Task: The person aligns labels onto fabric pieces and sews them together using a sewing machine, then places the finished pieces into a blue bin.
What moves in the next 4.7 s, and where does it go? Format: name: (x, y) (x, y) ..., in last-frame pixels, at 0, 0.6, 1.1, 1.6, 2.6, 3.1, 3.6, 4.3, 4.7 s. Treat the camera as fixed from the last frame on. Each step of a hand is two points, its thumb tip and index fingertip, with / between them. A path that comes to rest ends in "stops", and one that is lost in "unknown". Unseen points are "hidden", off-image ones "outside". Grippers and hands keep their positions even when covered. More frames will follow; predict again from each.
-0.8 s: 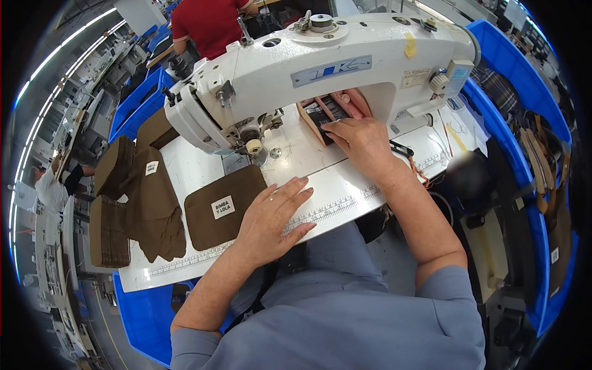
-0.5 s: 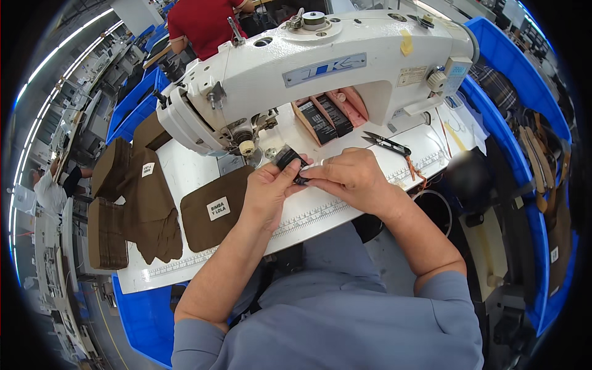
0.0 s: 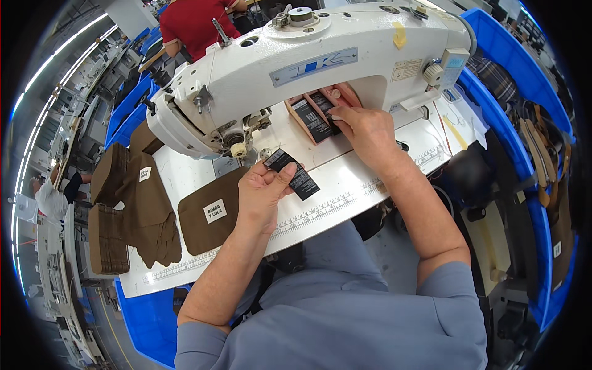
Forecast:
black printed care labels: (292, 174) (297, 178) (307, 194) (306, 195) (250, 190) (251, 191) (245, 191) (241, 191) (241, 188)
left hand: (291, 164)/(290, 159) (295, 172)/(283, 160) (286, 201)/(281, 191) (292, 202)/(289, 195) (246, 186)/(243, 186) (246, 186)/(244, 187) (247, 186)/(243, 189) (225, 192)/(226, 180) (255, 211)/(253, 188)
right hand: (339, 123)/(334, 114) (318, 195)/(319, 162) (325, 196)/(323, 181) (323, 199)/(321, 189) (280, 232)/(267, 212) (279, 217)/(270, 200) (274, 204)/(263, 188) (275, 200)/(264, 186) (270, 191)/(261, 179)

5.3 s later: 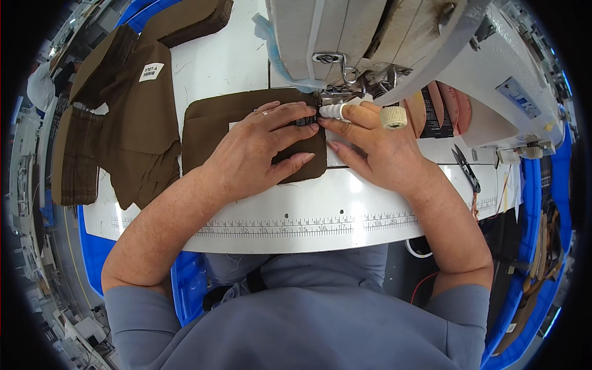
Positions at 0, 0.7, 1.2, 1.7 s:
black printed care labels: (298, 118) (299, 100) hidden hidden
brown fabric piece with white logo patch: (254, 137) (254, 120) (250, 99) (255, 173)
left hand: (302, 159)/(312, 130) (298, 132)/(308, 106) (305, 118)/(300, 90) (318, 182)/(312, 122)

